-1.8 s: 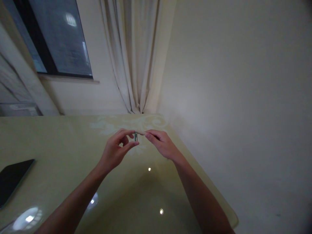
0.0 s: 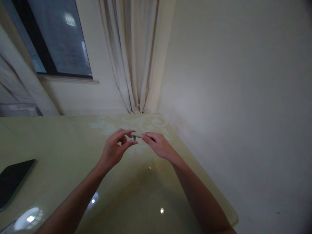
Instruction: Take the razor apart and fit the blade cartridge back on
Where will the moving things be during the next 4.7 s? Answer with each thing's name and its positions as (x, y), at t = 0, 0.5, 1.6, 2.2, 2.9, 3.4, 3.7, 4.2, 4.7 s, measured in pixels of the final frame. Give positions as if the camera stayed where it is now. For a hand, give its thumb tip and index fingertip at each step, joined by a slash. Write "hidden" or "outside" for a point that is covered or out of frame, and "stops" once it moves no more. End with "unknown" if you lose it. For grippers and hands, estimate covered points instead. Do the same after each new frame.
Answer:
green razor blade cartridge: (134, 136) (138, 140) (155, 147) (156, 147) (158, 146) (158, 146) (158, 146) (158, 146) (146, 148)
white toothbrush: (144, 137) (154, 130) (169, 151) stops
left hand: (136, 140)/(135, 132) (140, 142)/(138, 135) (158, 149)/(155, 144) (158, 150)/(155, 144) (150, 145)/(148, 141) (148, 147)/(146, 153) (151, 147)/(152, 147) (157, 149)/(156, 145) unknown
right hand: (142, 136)/(140, 142) (152, 127)/(148, 127) (165, 144)/(165, 144) (166, 142)/(167, 142) (170, 139)/(169, 142) (171, 138)/(171, 144) (168, 139)/(169, 142) (164, 143)/(165, 144) (164, 145)/(165, 146)

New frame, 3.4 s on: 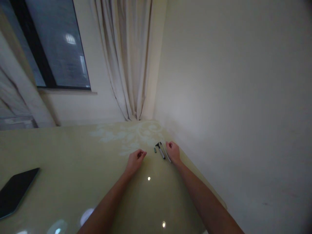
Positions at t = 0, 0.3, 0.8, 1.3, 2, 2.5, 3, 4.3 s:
green razor blade cartridge: (155, 150) (155, 150) (155, 150) (144, 152) (126, 156) (105, 162) (103, 162) (102, 160)
white toothbrush: (166, 153) (166, 153) (166, 153) (166, 154) (155, 154) (117, 162) (122, 159) (115, 161)
silver and black razor handle: (161, 152) (161, 152) (161, 152) (162, 152) (153, 152) (114, 159) (114, 162) (111, 159)
dark razor blade cartridge: (157, 144) (157, 144) (157, 144) (160, 144) (149, 145) (111, 153) (109, 154) (108, 152)
left hand: (146, 152)/(145, 157) (149, 151)/(150, 152) (155, 153)/(153, 149) unknown
right hand: (167, 142)/(168, 147) (165, 143)/(166, 146) (161, 147)/(162, 148) (161, 149)/(163, 150) (152, 151)/(152, 151) (113, 159)/(115, 155) (120, 156)/(119, 156) (109, 160)/(111, 159)

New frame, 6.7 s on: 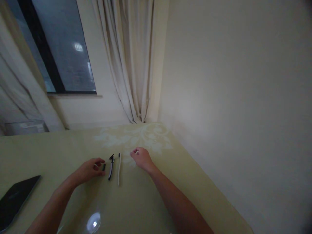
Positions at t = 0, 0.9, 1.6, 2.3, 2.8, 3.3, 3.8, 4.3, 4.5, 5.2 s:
white toothbrush: (119, 170) (126, 164) (122, 170) stops
silver and black razor handle: (111, 169) (111, 169) (120, 150) (136, 148) (137, 156) (135, 157) (134, 157) stops
dark razor blade cartridge: (111, 157) (111, 157) (120, 139) (128, 143) (128, 148) (127, 152) (126, 153) (125, 156) (124, 157) (123, 158)
left hand: (104, 172)/(104, 164) (102, 171)/(106, 164) (122, 152)/(118, 159) (130, 153)/(130, 139) (129, 154)/(131, 144) (128, 158)/(132, 147) (130, 160)/(132, 148) (129, 166)/(131, 150) (127, 169)/(130, 150) (127, 171)/(129, 151)
right hand: (131, 154)/(131, 155) (127, 169)/(125, 168) (127, 149)/(126, 154) (133, 148)/(135, 155) (132, 148)/(132, 160) (131, 151)/(133, 164) (131, 152)/(136, 164) (131, 155)/(139, 165) stops

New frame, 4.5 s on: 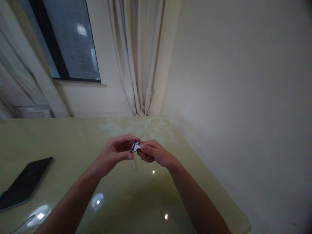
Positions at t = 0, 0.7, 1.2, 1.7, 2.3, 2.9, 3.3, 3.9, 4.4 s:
green razor blade cartridge: hidden hidden (113, 158) (113, 158) (113, 158) (119, 143) (141, 145) (138, 143) (135, 140)
silver and black razor handle: (141, 148) (141, 148) (166, 129) (171, 130) (157, 133) (151, 136) (148, 140) stops
dark razor blade cartridge: (133, 146) (132, 148) (154, 148) (165, 148) hidden hidden hidden hidden hidden
left hand: (136, 158)/(139, 141) (136, 160)/(138, 141) (155, 154)/(154, 145) (169, 149)/(166, 145) (118, 150)/(116, 144) (119, 148)/(119, 143) (136, 147)/(139, 138) (134, 139)/(136, 144) (136, 144)/(137, 142)
right hand: (140, 146)/(146, 157) (141, 146)/(146, 157) (166, 122)/(164, 136) (171, 120)/(169, 133) (156, 126)/(155, 137) (144, 135)/(144, 143) (137, 143)/(136, 143) (137, 147)/(137, 146) (138, 145)/(137, 143)

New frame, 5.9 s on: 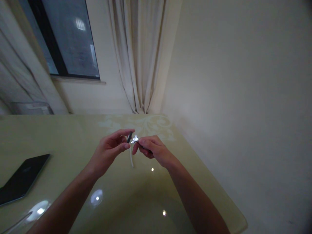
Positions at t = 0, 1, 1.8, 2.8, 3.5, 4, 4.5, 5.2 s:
green razor blade cartridge: (130, 137) (131, 141) (133, 144) (133, 145) (133, 148) (133, 148) (134, 149) (136, 149)
left hand: (132, 143)/(133, 132) (136, 147)/(137, 134) (137, 151)/(139, 137) (137, 155)/(137, 139) (137, 158)/(138, 140) (136, 158)/(137, 141) (136, 160)/(138, 141) (139, 160)/(139, 142)
right hand: (138, 139)/(133, 154) (140, 142)/(144, 156) (140, 145)/(148, 157) (138, 151)/(141, 159) (142, 148)/(151, 161) (142, 148)/(147, 161) (143, 148)/(140, 162) (143, 148)/(150, 161)

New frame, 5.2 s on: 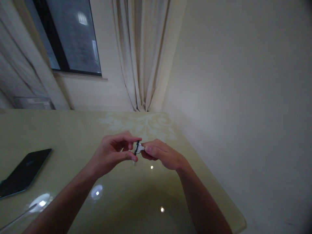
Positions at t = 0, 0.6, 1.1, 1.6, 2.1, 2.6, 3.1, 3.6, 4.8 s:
right hand: (144, 148)/(151, 161) (144, 146)/(151, 158) (142, 146)/(150, 156) (141, 146)/(149, 157) (141, 147)/(148, 157) (142, 148)/(149, 159) (137, 151)/(145, 160) (138, 150)/(144, 158) (143, 149)/(148, 159)

